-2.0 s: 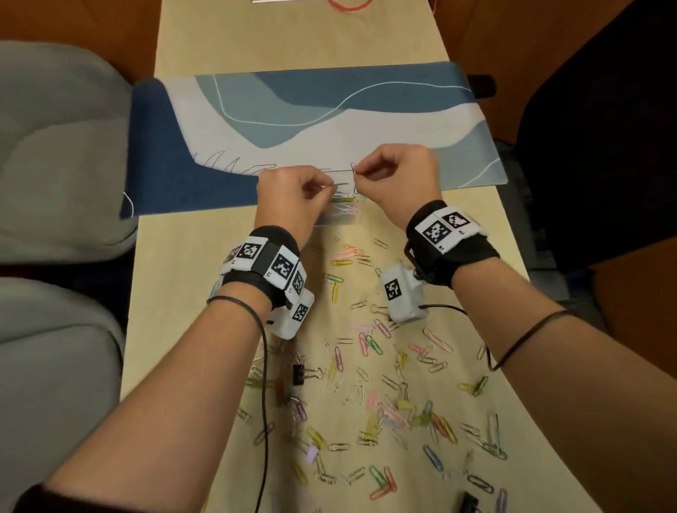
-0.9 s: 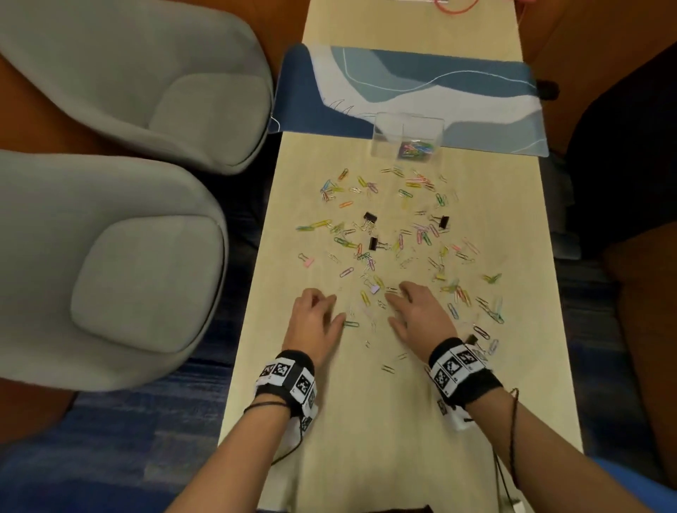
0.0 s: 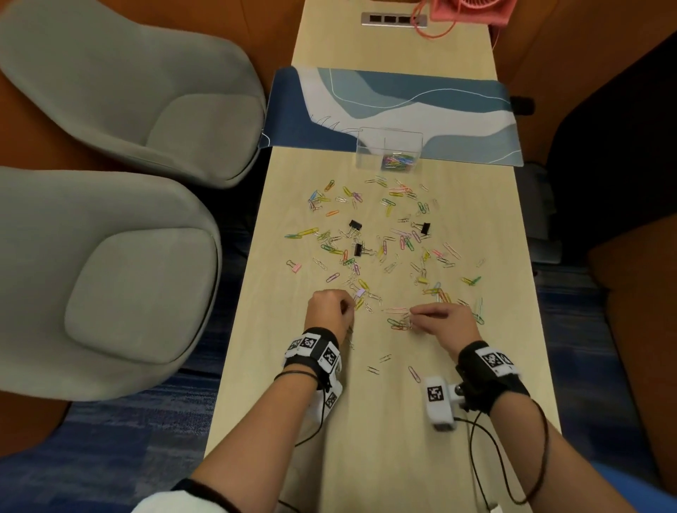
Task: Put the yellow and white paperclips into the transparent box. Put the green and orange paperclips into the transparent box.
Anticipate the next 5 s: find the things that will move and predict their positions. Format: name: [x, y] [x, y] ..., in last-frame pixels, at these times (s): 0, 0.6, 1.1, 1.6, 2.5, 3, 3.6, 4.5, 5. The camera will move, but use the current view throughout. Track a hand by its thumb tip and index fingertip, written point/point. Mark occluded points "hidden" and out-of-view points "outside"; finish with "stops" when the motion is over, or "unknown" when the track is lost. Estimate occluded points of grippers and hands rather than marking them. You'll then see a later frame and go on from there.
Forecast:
white and silver paperclips: [409, 313] [435, 250] [456, 134] [439, 107] hidden hidden hidden hidden hidden
green and yellow paperclips: [361, 274] [379, 237] [399, 114] [409, 132] hidden hidden hidden hidden hidden
green paperclips: hidden hidden hidden hidden [351, 308] [359, 327] [368, 351] hidden hidden
left hand: [347, 309]/[355, 309] [377, 238]/[380, 229] [397, 115]/[398, 106] [403, 136]/[410, 128] [374, 186]/[381, 179] [349, 318]/[347, 302] [382, 374]/[374, 332] [394, 338]/[393, 326] [375, 324]/[376, 327]
right hand: [412, 321]/[413, 312] [437, 258]/[439, 245] [459, 140]/[462, 132] [440, 113]/[445, 103] [414, 151]/[408, 149] [492, 383]/[496, 387] [424, 386]/[427, 371] [445, 328]/[437, 304] [426, 355]/[407, 322]

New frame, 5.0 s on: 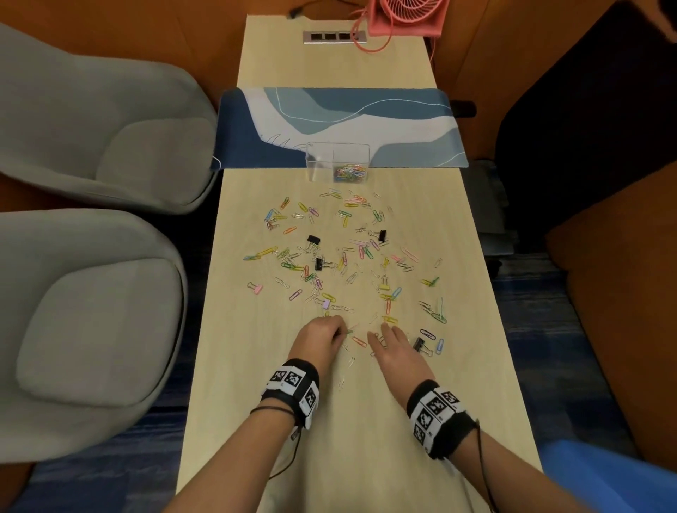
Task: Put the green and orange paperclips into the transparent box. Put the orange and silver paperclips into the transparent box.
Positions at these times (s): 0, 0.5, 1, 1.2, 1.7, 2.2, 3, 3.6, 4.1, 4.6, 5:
green paperclips: hidden [342, 326] [335, 258] [340, 200] [348, 129] hidden hidden hidden hidden hidden hidden
orange and green paperclips: [373, 325] [378, 313] [384, 300] [390, 231] [388, 154] [365, 145] hidden hidden hidden hidden hidden
orange, yellow and silver paperclips: hidden hidden hidden hidden hidden hidden hidden [367, 329] [367, 329] [375, 337] [371, 344]
left hand: [341, 337]/[341, 340] [342, 330]/[343, 327] [334, 265]/[332, 259] [340, 210]/[336, 203] [349, 137]/[346, 132] [341, 152]/[347, 142] [326, 269]/[332, 265] [340, 349]/[342, 340] [350, 384]/[343, 345] [353, 362]/[360, 341] [348, 357]/[348, 358]
right hand: [393, 361]/[372, 331] [388, 341]/[375, 341] [381, 299]/[384, 292] [388, 234]/[390, 230] [387, 153]/[388, 149] [365, 142]/[365, 135] [380, 238]/[369, 238] [381, 317]/[366, 308] [397, 326]/[378, 313] [396, 344]/[379, 320] [389, 351]/[371, 329]

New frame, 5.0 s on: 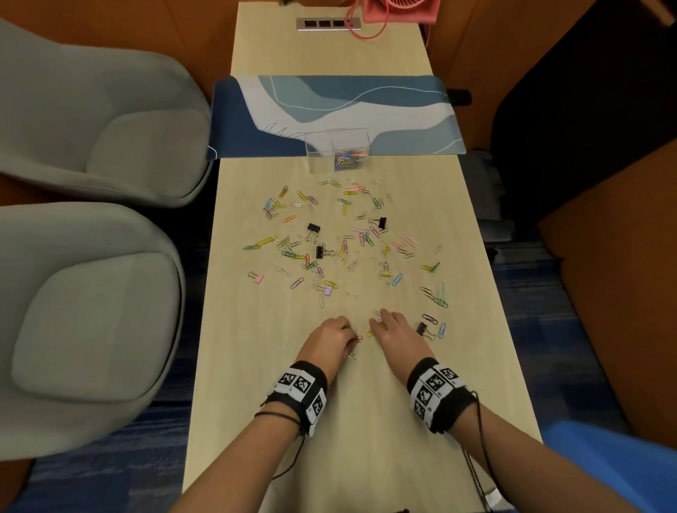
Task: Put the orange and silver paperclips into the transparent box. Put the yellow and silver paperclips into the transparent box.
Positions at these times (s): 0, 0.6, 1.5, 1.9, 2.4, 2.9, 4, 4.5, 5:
orange paperclip: [359, 338] [344, 309] [339, 123] hidden hidden hidden hidden hidden hidden
orange, yellow and silver paperclips: [373, 330] [378, 250] [385, 133] [369, 121] [350, 135] hidden hidden hidden hidden
green and silver paperclips: [436, 296] [436, 296] [436, 296] [436, 296] [436, 296] [436, 296] [430, 293] [437, 315] [443, 337]
left hand: [352, 344]/[352, 344] [342, 318]/[344, 314] [340, 126]/[340, 121] [348, 142]/[352, 135] [331, 147]/[336, 144] [331, 221]/[340, 219] [364, 367]/[352, 318] [388, 356]/[393, 330] [364, 377]/[379, 362]
right hand: [393, 336]/[374, 315] [387, 308]/[380, 307] [381, 138]/[388, 132] [366, 126]/[371, 120] [353, 133]/[348, 130] [366, 157]/[360, 157] [453, 327]/[428, 296] [446, 324]/[421, 288] [464, 377]/[442, 345]

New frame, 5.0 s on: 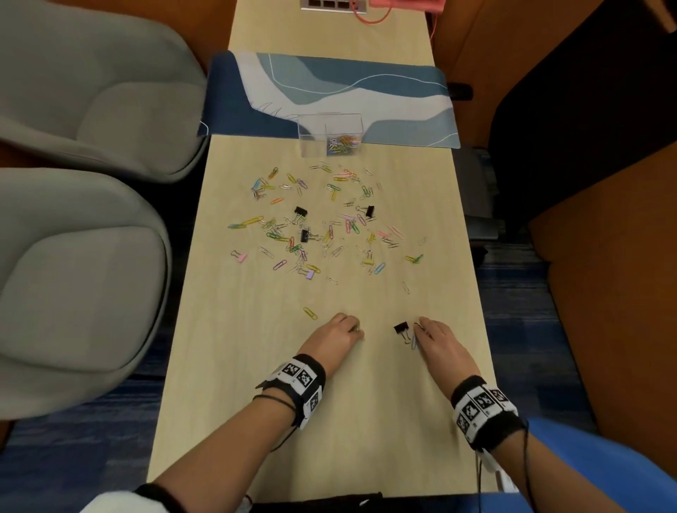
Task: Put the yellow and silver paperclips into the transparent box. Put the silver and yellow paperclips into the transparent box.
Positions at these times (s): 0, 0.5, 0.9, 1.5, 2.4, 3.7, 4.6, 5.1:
yellow and silver paperclips: [354, 323] [356, 322] [340, 319] [318, 176] [343, 113] hidden hidden hidden
green and silver paperclips: [420, 327] [410, 339] [394, 347] [389, 229] [359, 113] hidden hidden hidden
silver paperclips: hidden hidden hidden hidden hidden hidden [332, 292] [352, 322]
left hand: [339, 361]/[355, 347] [324, 353]/[341, 341] [327, 318]/[339, 314] [313, 179]/[317, 170] [337, 118]/[343, 111] [328, 274]/[344, 254] [342, 334]/[342, 301] [344, 351]/[355, 336]
right hand: [436, 366]/[418, 334] [420, 351]/[416, 350] [404, 351]/[395, 350] [397, 229]/[393, 222] [364, 113]/[357, 106] [419, 267]/[406, 238] [418, 309]/[394, 276] [398, 372]/[394, 348]

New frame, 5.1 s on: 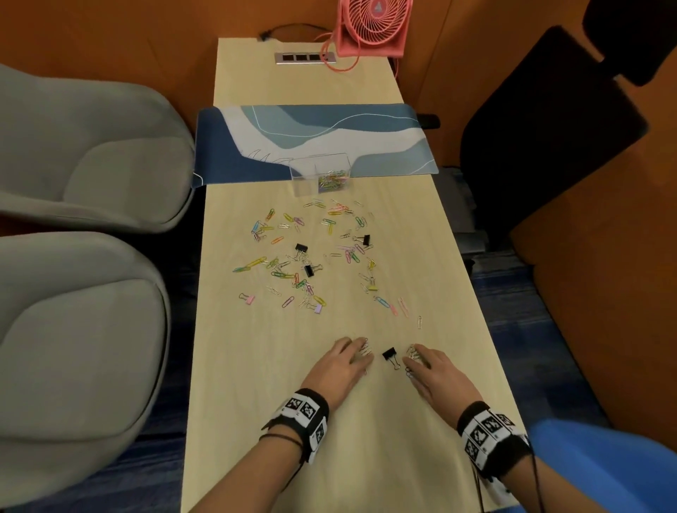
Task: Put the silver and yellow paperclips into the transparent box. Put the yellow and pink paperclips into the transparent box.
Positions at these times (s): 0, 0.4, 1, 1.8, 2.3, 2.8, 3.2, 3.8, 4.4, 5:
silver paperclips: [365, 349] [363, 346] [337, 287] [337, 159] [330, 152] hidden hidden hidden hidden hidden
yellow and purple paperclips: [414, 353] [404, 351] [404, 297] [375, 132] [341, 151] hidden hidden hidden hidden hidden
left hand: [361, 379]/[370, 363] [344, 370]/[354, 367] [333, 294]/[338, 288] [330, 164]/[337, 159] [320, 160]/[330, 154] [311, 167]/[318, 157] [337, 259]/[347, 254] [354, 365]/[351, 336] [377, 364]/[362, 329] [370, 381]/[361, 334]
right hand: [416, 393]/[409, 369] [417, 374]/[411, 374] [403, 301]/[404, 297] [373, 134]/[376, 130] [343, 152]/[339, 151] [336, 159]/[327, 159] [363, 199]/[353, 200] [400, 314]/[378, 299] [401, 331]/[374, 310] [428, 356]/[400, 327]

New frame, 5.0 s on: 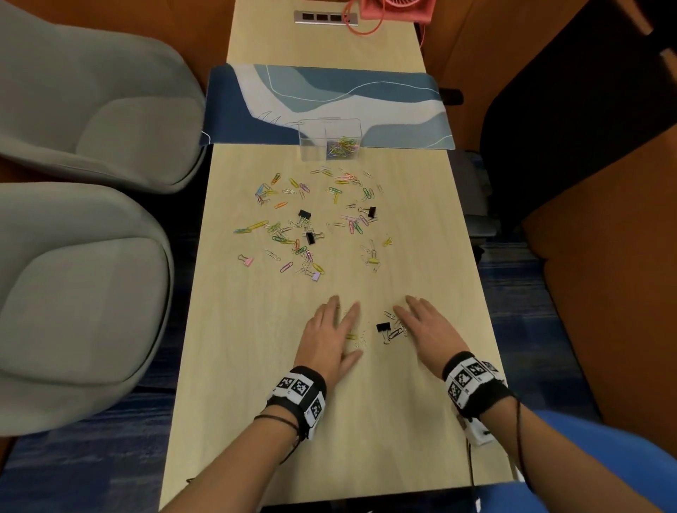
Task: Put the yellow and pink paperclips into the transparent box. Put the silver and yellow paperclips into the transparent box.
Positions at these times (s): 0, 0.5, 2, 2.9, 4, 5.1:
yellow and pink paperclips: hidden [358, 330] [346, 170] [339, 113] hidden hidden
pink and dark paperclips: [396, 333] hidden [417, 200] [366, 122] hidden hidden
left hand: [362, 351]/[357, 304] [361, 347]/[367, 330] [339, 185]/[344, 173] [334, 119]/[339, 112] [349, 252]/[371, 223] [333, 320]/[348, 301]
right hand: [424, 332]/[398, 302] [406, 366]/[394, 342] [418, 193]/[419, 188] [368, 108]/[370, 103] [397, 244]/[385, 239] [431, 365]/[429, 350]

